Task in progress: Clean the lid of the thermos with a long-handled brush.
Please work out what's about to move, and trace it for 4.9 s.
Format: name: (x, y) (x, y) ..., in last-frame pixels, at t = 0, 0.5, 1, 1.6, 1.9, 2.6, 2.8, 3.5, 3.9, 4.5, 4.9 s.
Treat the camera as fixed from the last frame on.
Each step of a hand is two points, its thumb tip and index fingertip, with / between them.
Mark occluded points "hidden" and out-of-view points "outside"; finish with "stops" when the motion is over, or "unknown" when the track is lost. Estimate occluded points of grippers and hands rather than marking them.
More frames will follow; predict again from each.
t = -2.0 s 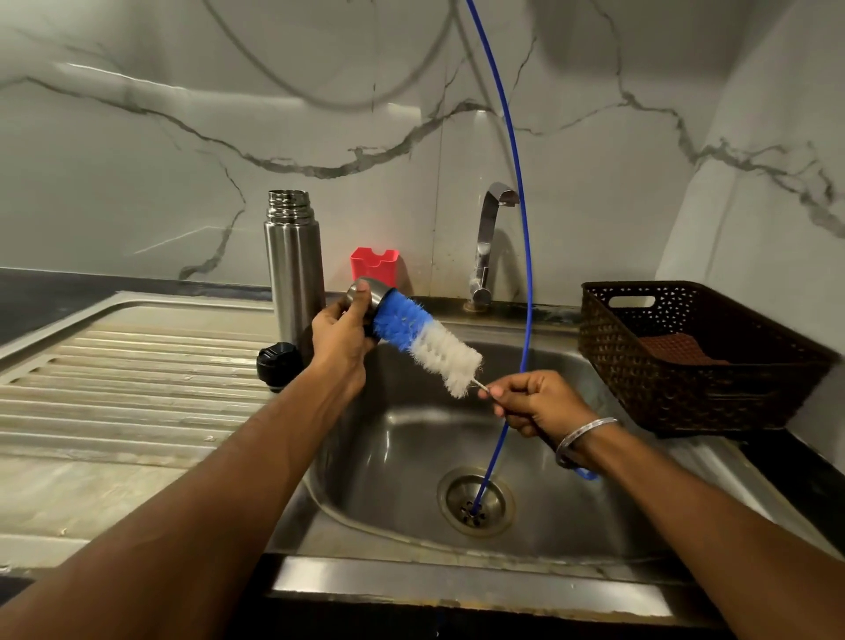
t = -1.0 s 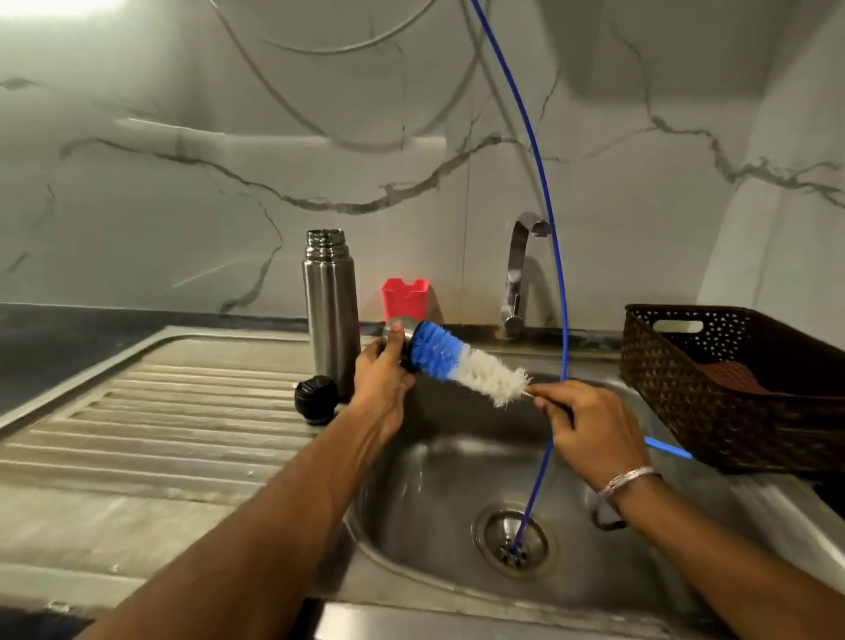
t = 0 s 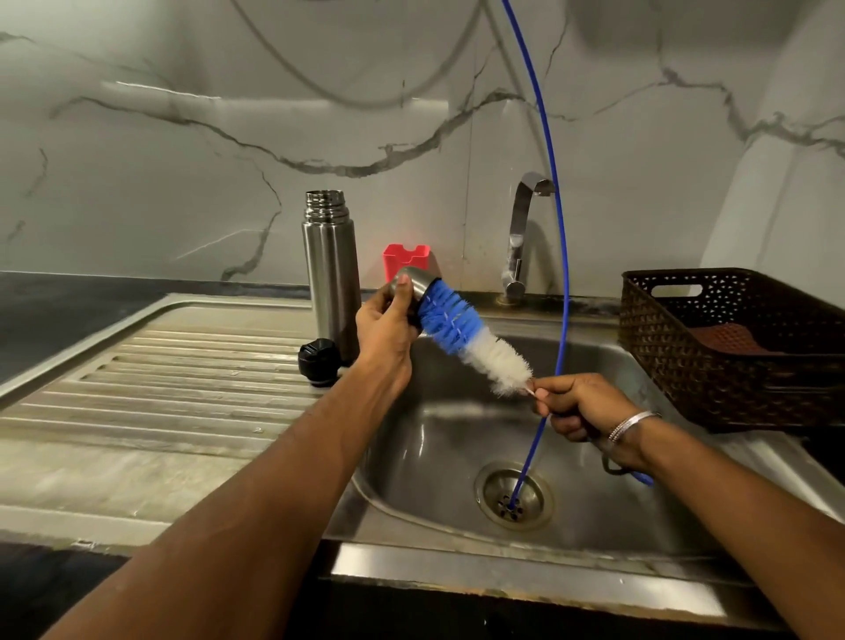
blue and white bottle brush: (498, 360) (504, 353) (501, 327) (490, 315) (488, 318) (491, 316) (482, 323) (494, 316) (497, 323) (492, 322) (474, 226)
steel thermos cup lid: (415, 290) (402, 300) (470, 325) (442, 311) (439, 314) (452, 316) (440, 312) (457, 312) (456, 314) (355, 383) (290, 399)
left hand: (410, 281)/(418, 288) (408, 290)/(391, 288) (473, 330)/(458, 317) (453, 313)/(439, 304) (448, 311)/(437, 308) (452, 316)/(450, 308) (446, 316)/(433, 302) (462, 321)/(447, 300) (464, 319)/(448, 300) (370, 409)/(368, 353) (308, 397)/(308, 349)
right hand: (544, 402)/(521, 392) (551, 382)/(534, 385) (529, 358)/(521, 344) (522, 352)/(514, 334) (523, 353)/(513, 335) (520, 353)/(507, 348) (511, 359)/(497, 355) (527, 344)/(517, 328) (529, 349)/(517, 329) (529, 354)/(525, 339) (520, 230)/(511, 234)

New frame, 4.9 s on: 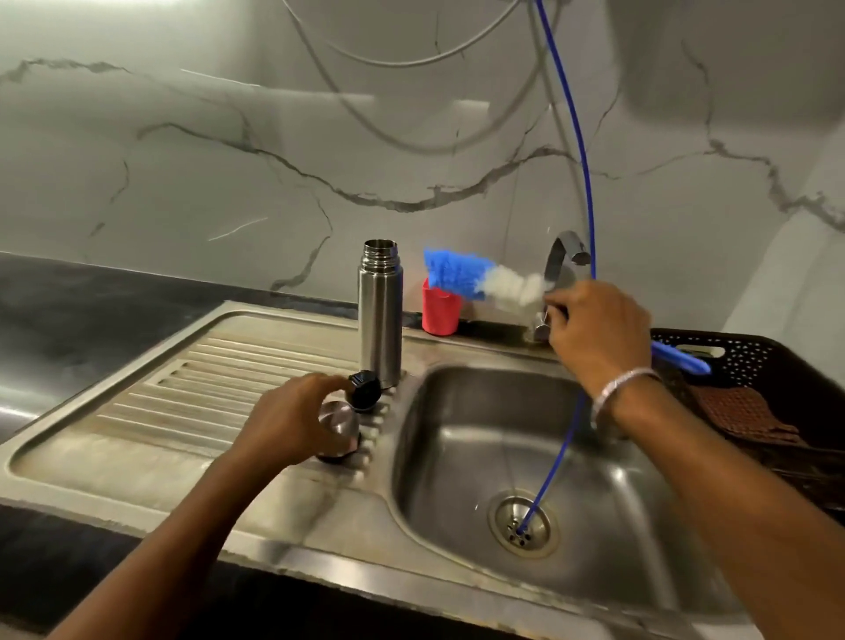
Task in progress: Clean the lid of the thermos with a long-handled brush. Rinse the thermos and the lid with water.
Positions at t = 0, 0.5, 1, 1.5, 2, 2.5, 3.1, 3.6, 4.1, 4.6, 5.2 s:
blue and white bottle brush: (512, 286) (470, 226) (450, 262) stops
steel thermos bottle: (380, 315) (380, 315) (383, 316) (383, 317) (383, 314) (411, 306) (558, 413) stops
left hand: (355, 432)/(356, 385) (416, 282)/(368, 235) (409, 290)/(385, 260) (410, 290)/(385, 263) (410, 290)/(389, 264) (445, 276)/(412, 226) (588, 338)/(564, 336) (587, 345)/(563, 342) (588, 330)/(577, 338) (588, 371)/(550, 355) (545, 333)/(557, 353)
right hand: (555, 303)/(547, 303) (498, 182)/(499, 180) (469, 226)/(467, 225) (549, 317)/(567, 316) (538, 326)/(540, 329) (539, 372)/(526, 371) (535, 400)/(548, 379) (534, 391)/(546, 390) (537, 394)/(531, 390) (526, 406)/(545, 386) (555, 356)/(530, 390)

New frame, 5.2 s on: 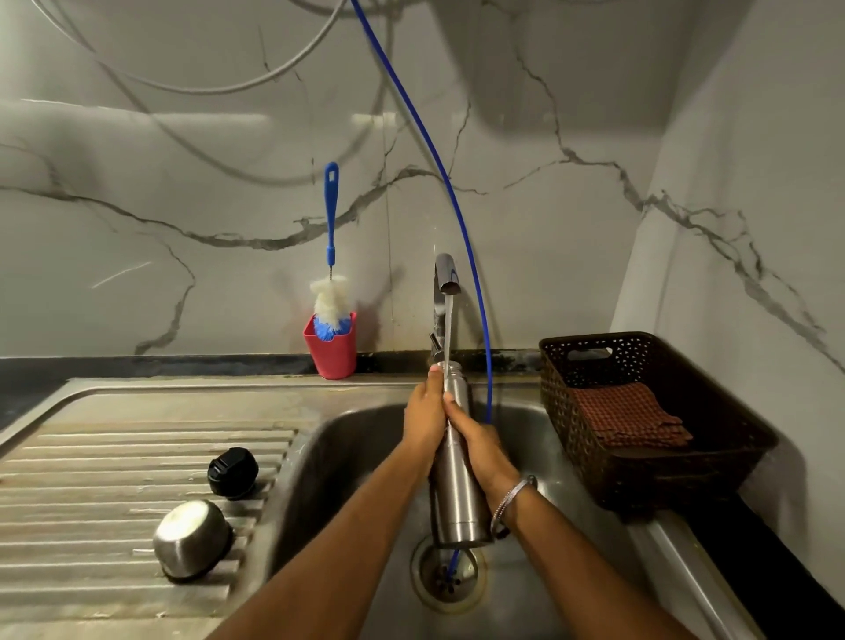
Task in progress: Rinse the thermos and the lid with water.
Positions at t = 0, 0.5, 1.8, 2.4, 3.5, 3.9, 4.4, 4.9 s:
steel thermos bottle: (454, 455) (436, 427) (437, 444) (443, 445) (445, 447) (442, 445) (442, 416) (440, 395)
left hand: (435, 365)/(453, 383) (422, 407)/(434, 409) (426, 416)/(454, 446) (419, 413)/(439, 423) (477, 372)/(460, 379) (461, 359)/(451, 369) (420, 400)/(446, 408) (407, 373)/(438, 397)
right hand: (439, 396)/(429, 429) (430, 411)/(449, 372) (472, 388)/(452, 400) (470, 420)/(442, 437) (475, 415)/(447, 432) (466, 415)/(444, 430) (462, 401)/(458, 385) (470, 427)/(439, 441)

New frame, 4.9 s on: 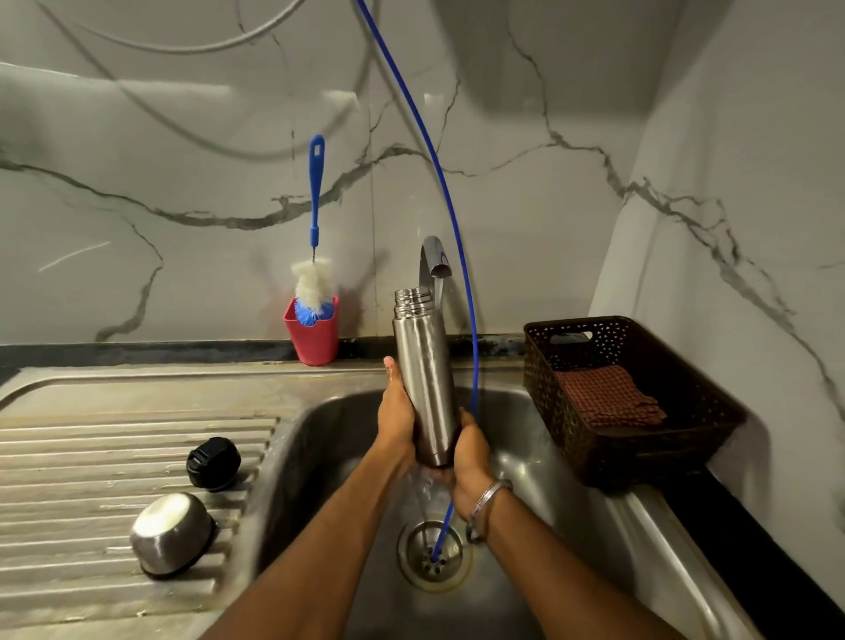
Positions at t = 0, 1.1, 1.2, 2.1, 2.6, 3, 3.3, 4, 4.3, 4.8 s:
steel thermos bottle: (426, 379) (435, 389) (437, 387) (427, 443) (421, 447) (420, 452) (428, 444) (421, 437) (417, 456) (416, 459)
left hand: (394, 358)/(424, 381) (410, 369)/(431, 374) (426, 367)/(431, 360) (406, 391)/(429, 396) (390, 383)/(426, 397) (407, 384)/(435, 408) (424, 415)/(440, 450) (400, 402)/(418, 404) (392, 416)/(396, 402) (395, 411)/(403, 407)
right hand: (457, 410)/(426, 425) (459, 410)/(432, 430) (457, 411)/(430, 426) (399, 440)/(432, 401) (396, 440)/(429, 395) (403, 422)/(431, 399) (418, 413)/(397, 451) (399, 409)/(442, 382) (397, 424)/(445, 391) (393, 430)/(431, 391)

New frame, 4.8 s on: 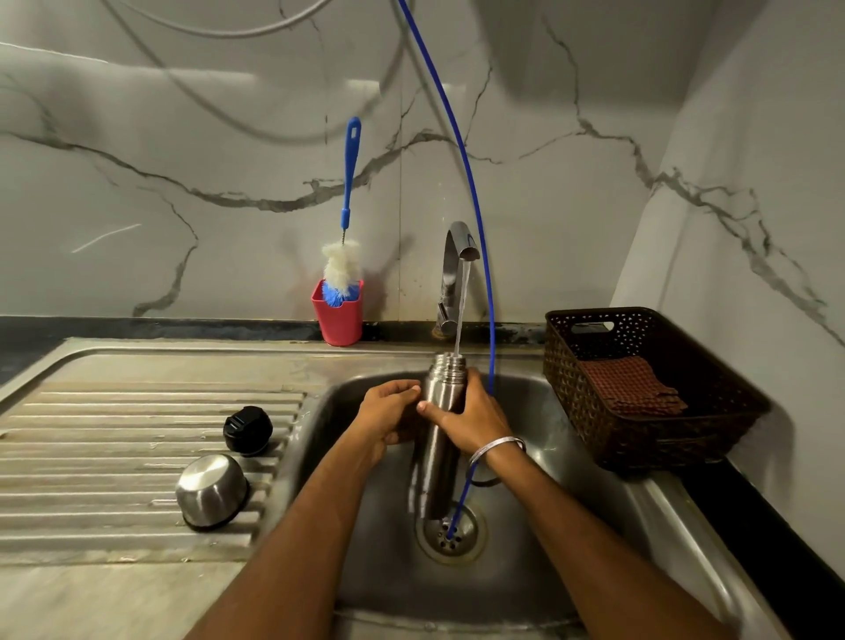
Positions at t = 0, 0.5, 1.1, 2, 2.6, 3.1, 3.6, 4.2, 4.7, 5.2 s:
steel thermos bottle: (437, 437) (433, 439) (412, 441) (452, 410) (452, 401) (450, 404) (420, 412) (401, 391) (406, 394) (422, 403)
left hand: (418, 391)/(426, 387) (422, 395)/(432, 393) (409, 394)/(416, 393) (445, 314)/(471, 349) (428, 356)/(426, 346) (452, 382)/(439, 357) (439, 400)/(411, 366) (416, 395)/(382, 347) (422, 427)/(392, 377) (420, 425)/(396, 380)
right hand: (417, 408)/(453, 372) (415, 405)/(448, 376) (428, 393)/(412, 410) (485, 378)/(455, 395) (478, 355)/(453, 366) (472, 355)/(456, 351) (459, 356)/(454, 354) (380, 445)/(400, 395) (375, 440)/(400, 401) (392, 422)/(410, 387)

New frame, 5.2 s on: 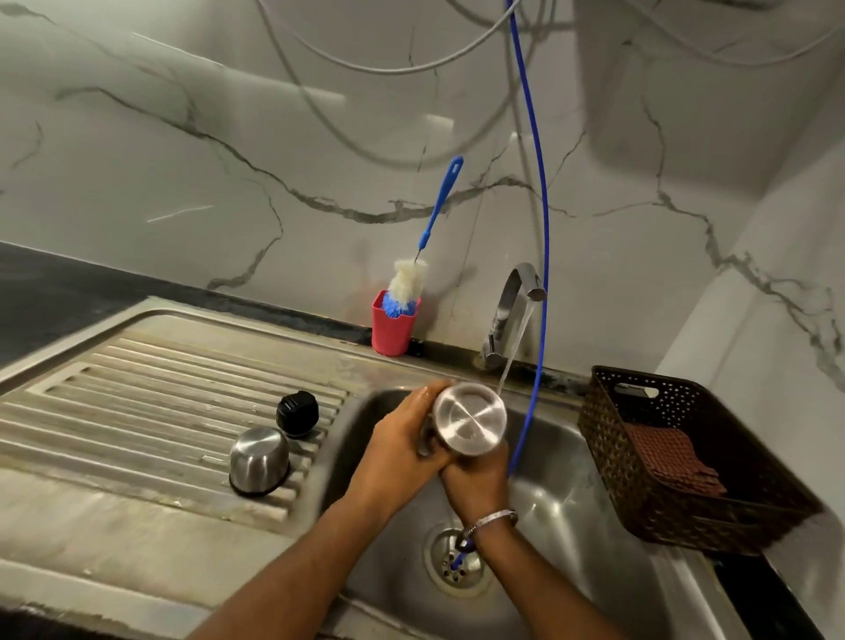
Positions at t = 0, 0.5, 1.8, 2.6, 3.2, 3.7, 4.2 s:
steel thermos bottle: (465, 425) (451, 409) (447, 426) (437, 417) (432, 426) (419, 445) (342, 328)
left hand: (459, 446)/(446, 397) (457, 448)/(431, 381) (466, 441)/(432, 388) (452, 425)/(418, 376) (460, 421)/(426, 375) (442, 432)/(415, 392) (370, 331)/(332, 285)
right hand: (432, 437)/(453, 407) (419, 450)/(445, 421) (430, 440)/(448, 421) (425, 421)/(438, 399) (417, 431)/(455, 386) (397, 456)/(431, 413) (383, 476)/(392, 456)

